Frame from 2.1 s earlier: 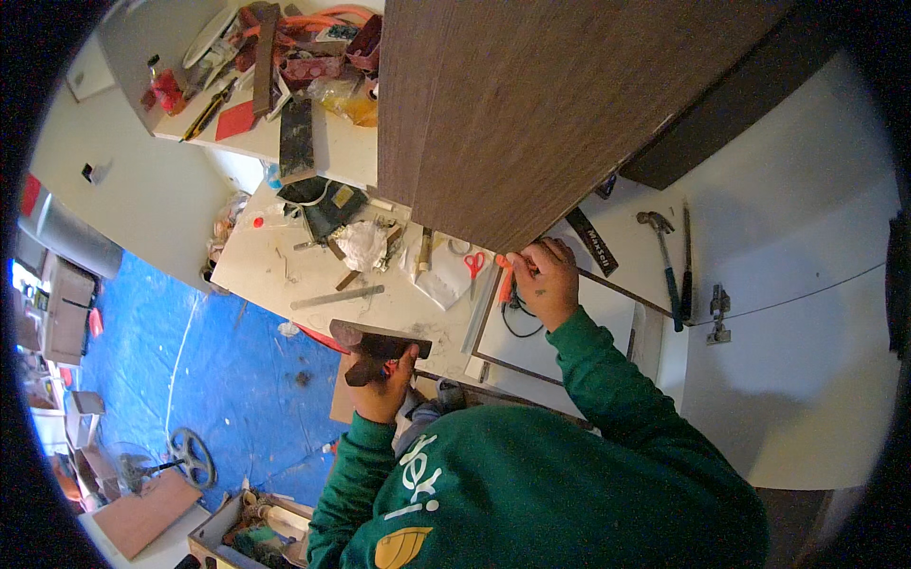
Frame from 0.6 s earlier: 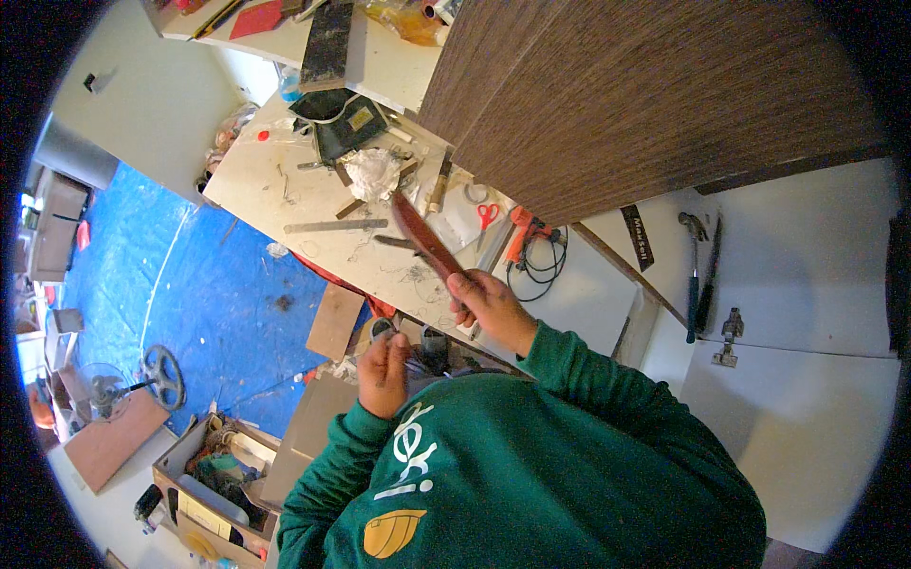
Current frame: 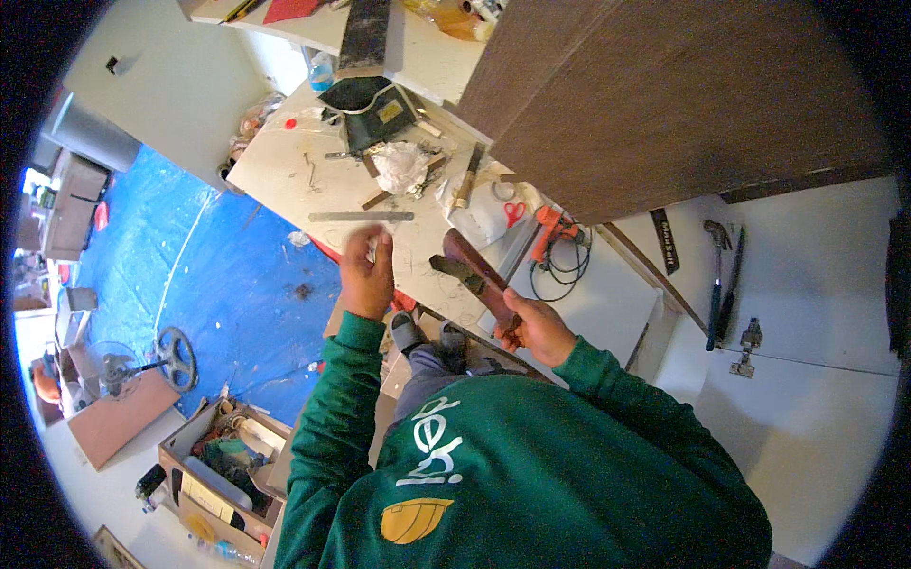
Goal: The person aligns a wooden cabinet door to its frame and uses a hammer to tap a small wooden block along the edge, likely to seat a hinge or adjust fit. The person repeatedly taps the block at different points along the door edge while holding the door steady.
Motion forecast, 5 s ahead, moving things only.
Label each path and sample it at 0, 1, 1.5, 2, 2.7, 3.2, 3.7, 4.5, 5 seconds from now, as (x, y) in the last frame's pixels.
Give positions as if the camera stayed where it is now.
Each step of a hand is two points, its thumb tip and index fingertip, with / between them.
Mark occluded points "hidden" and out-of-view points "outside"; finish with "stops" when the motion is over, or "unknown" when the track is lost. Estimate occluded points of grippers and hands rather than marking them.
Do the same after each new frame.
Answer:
wooden hand plane: (477, 279) (464, 274) (416, 277) (397, 258) (400, 239) (397, 242) (395, 237) (403, 248) (410, 256)
brown wood-grain cabinet door: (676, 100) (676, 100) (676, 100) (681, 181) (685, 196) (697, 174) (674, 59) outside hidden
left hand: (394, 242)/(376, 231) (436, 282)/(442, 282) (423, 281)/(419, 289) (411, 270)/(392, 276) (404, 257)/(391, 253) (395, 268)/(382, 251) (403, 263)/(393, 258) (672, 168)/(713, 118) unknown
right hand: (510, 291)/(497, 317) (496, 301)/(481, 323) (665, 256)/(657, 243) (672, 244)/(684, 226) (692, 257)/(693, 233) (664, 252)/(674, 232) (643, 217)/(642, 200) (621, 193)/(617, 172) (624, 187)/(615, 163)

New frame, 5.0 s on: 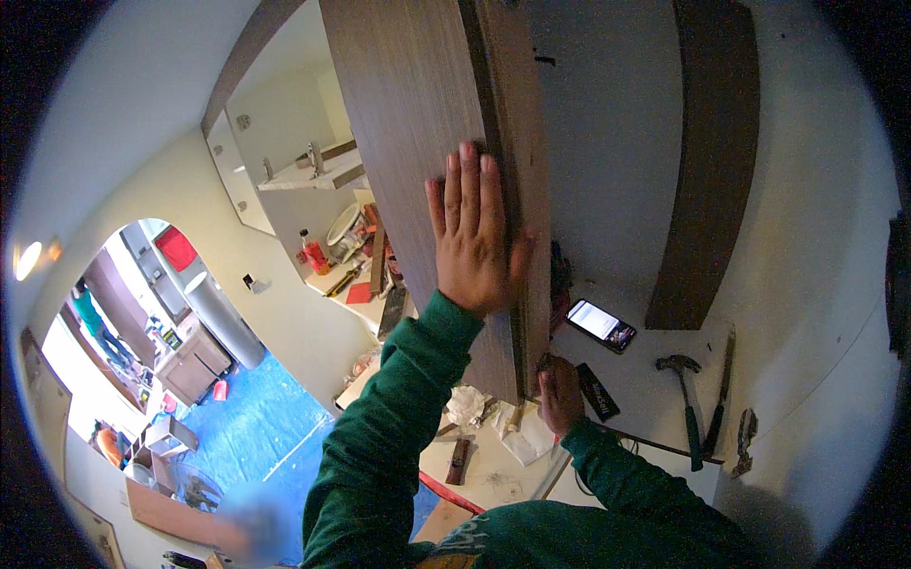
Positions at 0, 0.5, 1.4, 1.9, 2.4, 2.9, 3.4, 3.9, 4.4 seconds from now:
brown wood-grain cabinet door: (427, 156) (435, 184) (452, 230) (461, 255) (462, 228) (270, 217) (270, 217) (412, 180) (404, 164)
long metal file with black handle: (720, 395) (720, 395) (720, 395) (734, 388) (737, 363) (725, 307) (652, 143) (508, 14) outside
left hand: (528, 228)/(481, 155) (496, 68)/outside unknown
right hand: (541, 376)/(544, 362) (541, 373)/(548, 368) (690, 381)/(697, 375) (708, 385)/(733, 357) (726, 394)/(740, 367) (705, 356)/(708, 345) (666, 226)/(666, 169) (566, 63)/(532, 11) (555, 7)/outside

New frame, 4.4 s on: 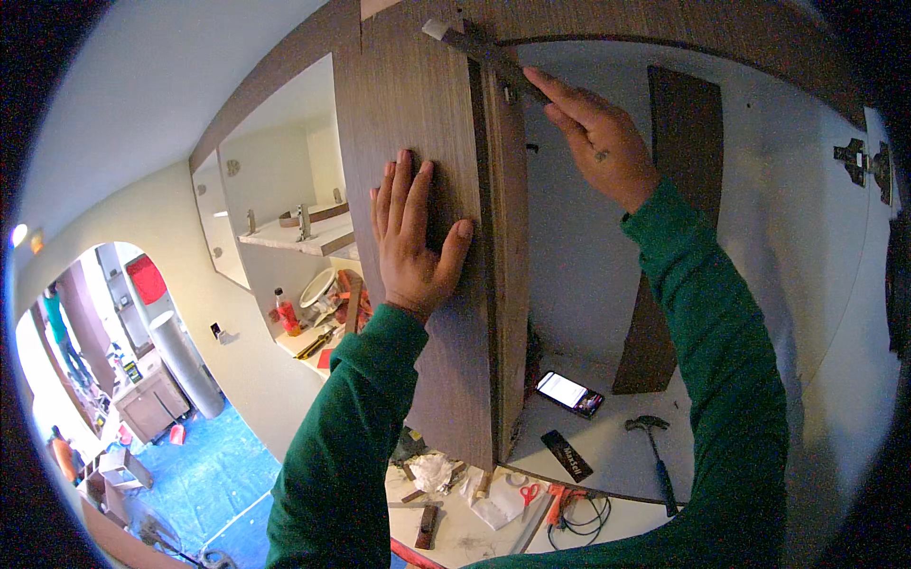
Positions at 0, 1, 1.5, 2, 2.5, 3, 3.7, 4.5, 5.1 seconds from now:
long metal file with black handle: (507, 71) (581, 98) (515, 78) (508, 63) (517, 72) (504, 59) (483, 63) (483, 41) (468, 43)
right hand: (546, 110)/(527, 69) (612, 190)/(603, 136) (570, 157)/(555, 109) (562, 137)/(546, 92) (576, 147)/(558, 99) (566, 137)/(546, 92) (561, 150)/(527, 93) (548, 116)/(520, 67) (544, 116)/(505, 64)

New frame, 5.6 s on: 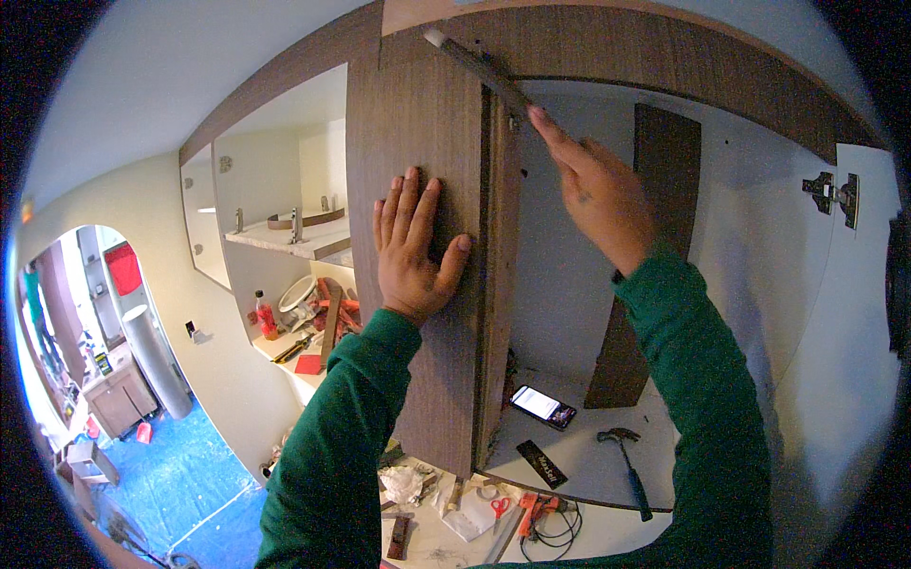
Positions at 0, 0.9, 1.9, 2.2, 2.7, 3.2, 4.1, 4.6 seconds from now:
long metal file with black handle: (498, 85) (503, 86) (485, 56) (544, 171) (493, 94) (453, 86) (505, 129) (521, 162)
right hand: (564, 164)/(536, 111) (565, 165)/(542, 116) (543, 132)/(514, 76) (596, 243)/(576, 189) (562, 173)/(539, 125) (531, 152)/(497, 110) (571, 194)/(548, 150) (587, 221)/(563, 175)

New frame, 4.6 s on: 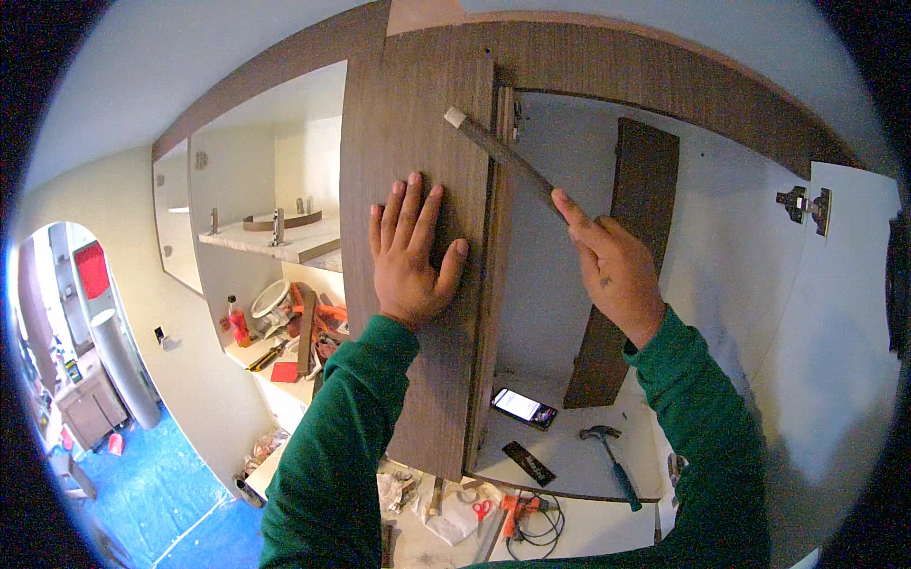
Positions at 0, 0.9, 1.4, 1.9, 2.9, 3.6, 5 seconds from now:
long metal file with black handle: (520, 171) (504, 61) (471, 82) (538, 71) (502, 89) (497, 76) (654, 340)
right hand: (579, 228)/(559, 185) (546, 129)/(533, 87) (531, 145)/(507, 107) (581, 130)/(567, 90) (573, 143)/(547, 111) (562, 137)/(531, 92) (648, 388)/(641, 354)

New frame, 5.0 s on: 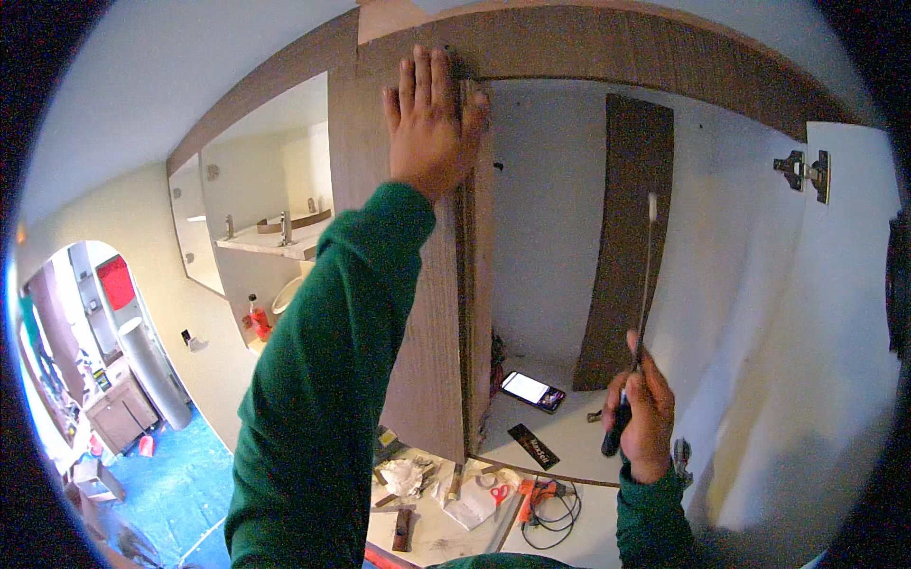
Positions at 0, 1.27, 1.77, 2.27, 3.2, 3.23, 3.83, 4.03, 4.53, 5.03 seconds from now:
brown wood-grain cabinet door: (413, 256) (405, 284) (405, 274) (402, 256) stops
long metal file with black handle: (642, 320) (492, 221) (510, 242) (434, 150) (489, 189) (484, 175) (493, 231) (473, 154) (496, 195) (459, 112)
left hand: (476, 103)/(436, 54) (410, 162)/(384, 135) (448, 125)/(430, 95) (374, 66)/(379, 37) (404, 96)/(405, 61) (396, 92)/(398, 58) (412, 140)/(420, 103) (381, 70)/(377, 37) (414, 102)/(420, 72) (363, 52)/(347, 19)
right hand: (634, 370)/(631, 334) (548, 273)/(548, 257) (551, 279)/(554, 285) (502, 193)/(517, 203) (543, 220)/(556, 234) (537, 207)/(550, 221) (548, 269)/(558, 277) (523, 188)/(543, 202) (556, 228)/(568, 244) (524, 152)/(542, 176)

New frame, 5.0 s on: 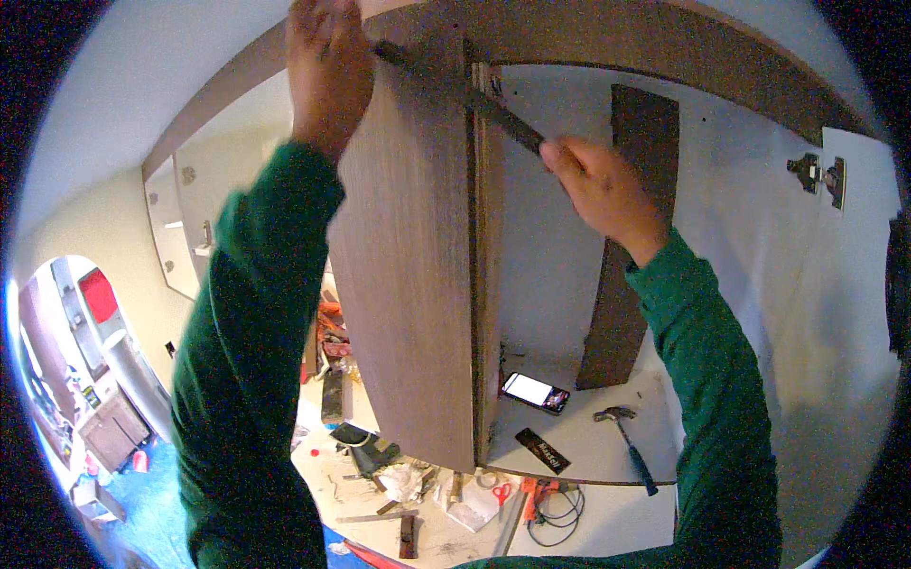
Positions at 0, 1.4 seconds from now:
long metal file with black handle: (470, 100) (476, 125)
left hand: (357, 31)/outside (464, 315)/(428, 264)
right hand: (544, 146)/(558, 172) (542, 173)/(561, 189)

